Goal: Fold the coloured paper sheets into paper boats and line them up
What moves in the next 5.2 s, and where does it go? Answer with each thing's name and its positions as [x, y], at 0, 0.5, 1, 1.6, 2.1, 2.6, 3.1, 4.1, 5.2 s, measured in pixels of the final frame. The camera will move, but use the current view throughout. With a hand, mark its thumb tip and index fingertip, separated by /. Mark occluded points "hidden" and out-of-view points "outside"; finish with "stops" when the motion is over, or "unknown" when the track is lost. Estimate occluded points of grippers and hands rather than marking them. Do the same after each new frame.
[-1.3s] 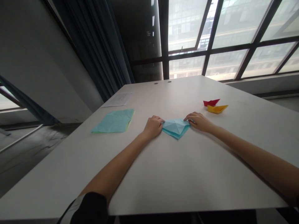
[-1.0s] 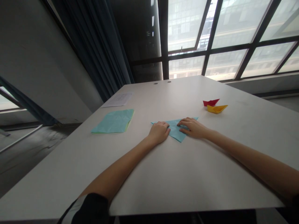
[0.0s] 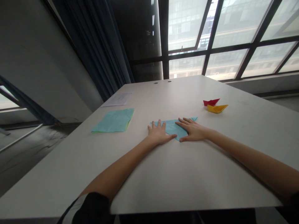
light blue origami sheet: [174, 128] [173, 128] [184, 136] [181, 122] [188, 126] [188, 130] [188, 130] [178, 132] [170, 126]
left hand: [176, 136]/[165, 122] [170, 135]/[157, 119] [173, 143]/[167, 122] [171, 124]/[168, 119] [174, 124]/[172, 122] [172, 123]/[172, 120] [171, 123]/[172, 121] [168, 126]/[169, 121] [171, 131]/[161, 120]
right hand: [181, 142]/[176, 122] [186, 129]/[183, 118] [182, 128]/[182, 125] [184, 117]/[185, 116] [186, 115]/[185, 113] [189, 111]/[188, 111] [190, 110]/[190, 110] unknown

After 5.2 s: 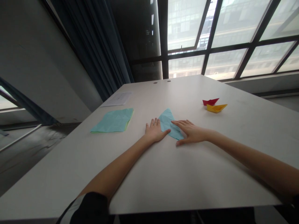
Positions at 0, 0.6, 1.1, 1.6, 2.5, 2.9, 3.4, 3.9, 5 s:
light blue origami sheet: [169, 125] [167, 121] [169, 119] [171, 113] [176, 127] [175, 127] [171, 122] [172, 118] [175, 119]
left hand: [170, 130]/[160, 119] [169, 125]/[158, 119] [162, 116]/[157, 111] [164, 121]/[162, 118] [162, 125]/[168, 125] [159, 125]/[164, 124] [155, 125]/[160, 122] [161, 127]/[163, 122] [160, 122]/[158, 122]
right hand: [179, 146]/[171, 122] [180, 130]/[174, 127] [185, 119]/[180, 114] [188, 114]/[184, 113] [192, 120]/[185, 121] [185, 122]/[181, 121] [191, 127]/[181, 121] [186, 120]/[187, 123] [190, 120]/[188, 119]

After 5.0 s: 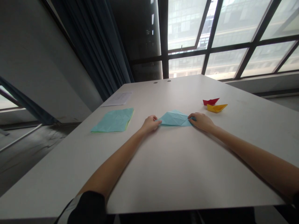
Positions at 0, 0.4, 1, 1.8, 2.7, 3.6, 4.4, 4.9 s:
light blue origami sheet: [175, 119] [176, 120] [184, 129] [188, 140] [187, 129] [186, 134] [168, 120] [169, 121]
left hand: [161, 122]/[158, 122] [162, 120]/[161, 114] [163, 124]/[167, 118] [162, 123]/[166, 118] [162, 119]/[161, 116] [174, 131]/[176, 129] [166, 126]/[161, 123] [166, 126]/[161, 123]
right hand: [190, 119]/[189, 119] [186, 119]/[190, 120] [184, 116]/[183, 115] [184, 124]/[183, 126] [187, 115]/[185, 114] [184, 119]/[182, 119] [176, 132]/[172, 130] [191, 127]/[198, 130]

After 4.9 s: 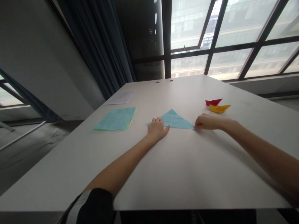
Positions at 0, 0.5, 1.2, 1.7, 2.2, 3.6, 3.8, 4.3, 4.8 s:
light blue origami sheet: [172, 121] [173, 121] [172, 118] [183, 117] [183, 119] [175, 118] [175, 116] [177, 118] [177, 120]
left hand: [169, 126]/[164, 123] [169, 126]/[164, 123] [154, 110]/[157, 116] [168, 123]/[164, 120] [170, 127]/[166, 122] [169, 120]/[169, 113] [169, 118]/[169, 111] [168, 119]/[167, 113] [169, 117]/[167, 112]
right hand: [195, 127]/[201, 130] [187, 123]/[186, 121] [194, 122]/[188, 125] [190, 125]/[186, 126] [195, 115]/[198, 112] [190, 118]/[189, 110] [190, 115]/[188, 106] [190, 113]/[188, 111] [189, 115]/[186, 112]

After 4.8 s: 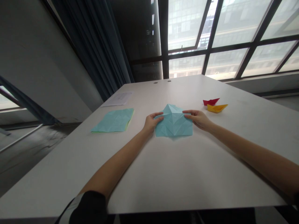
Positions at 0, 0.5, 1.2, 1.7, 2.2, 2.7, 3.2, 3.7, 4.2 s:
light blue origami sheet: [173, 120] [173, 125] [175, 127] [176, 127] [176, 129] [173, 125] [173, 123] [176, 123] [176, 128]
left hand: [165, 117]/[163, 113] [168, 117]/[166, 116] [169, 119]/[168, 120] [173, 123]/[172, 119] [173, 119]/[172, 121] [168, 124]/[167, 121] [169, 118]/[166, 120] [164, 121]/[162, 115] [171, 131]/[173, 130]
right hand: [185, 115]/[183, 113] [182, 117]/[182, 116] [182, 116]/[182, 114] [178, 123]/[176, 115] [177, 123]/[178, 121] [180, 128]/[176, 118] [180, 132]/[176, 116] [183, 121]/[183, 111] [181, 124]/[178, 122]

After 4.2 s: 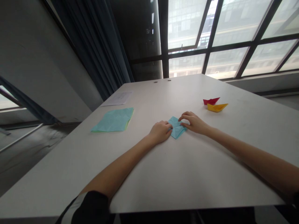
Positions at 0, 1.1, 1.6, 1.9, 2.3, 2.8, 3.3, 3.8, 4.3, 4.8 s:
left hand: [172, 131]/[173, 130] [165, 125]/[165, 123] [165, 125]/[163, 121] [165, 125]/[163, 122] [164, 126]/[166, 125] [170, 128]/[171, 128] [168, 127]/[165, 127] [166, 126]/[165, 123] [165, 129]/[168, 130] [166, 129]/[170, 129]
right hand: [182, 124]/[179, 121] [182, 124]/[181, 121] [182, 124]/[180, 119] [181, 124]/[180, 119] [183, 125]/[179, 121] [179, 128]/[177, 126] [178, 129]/[178, 125] [179, 128]/[179, 125] [179, 128]/[179, 124] [181, 128]/[174, 127]

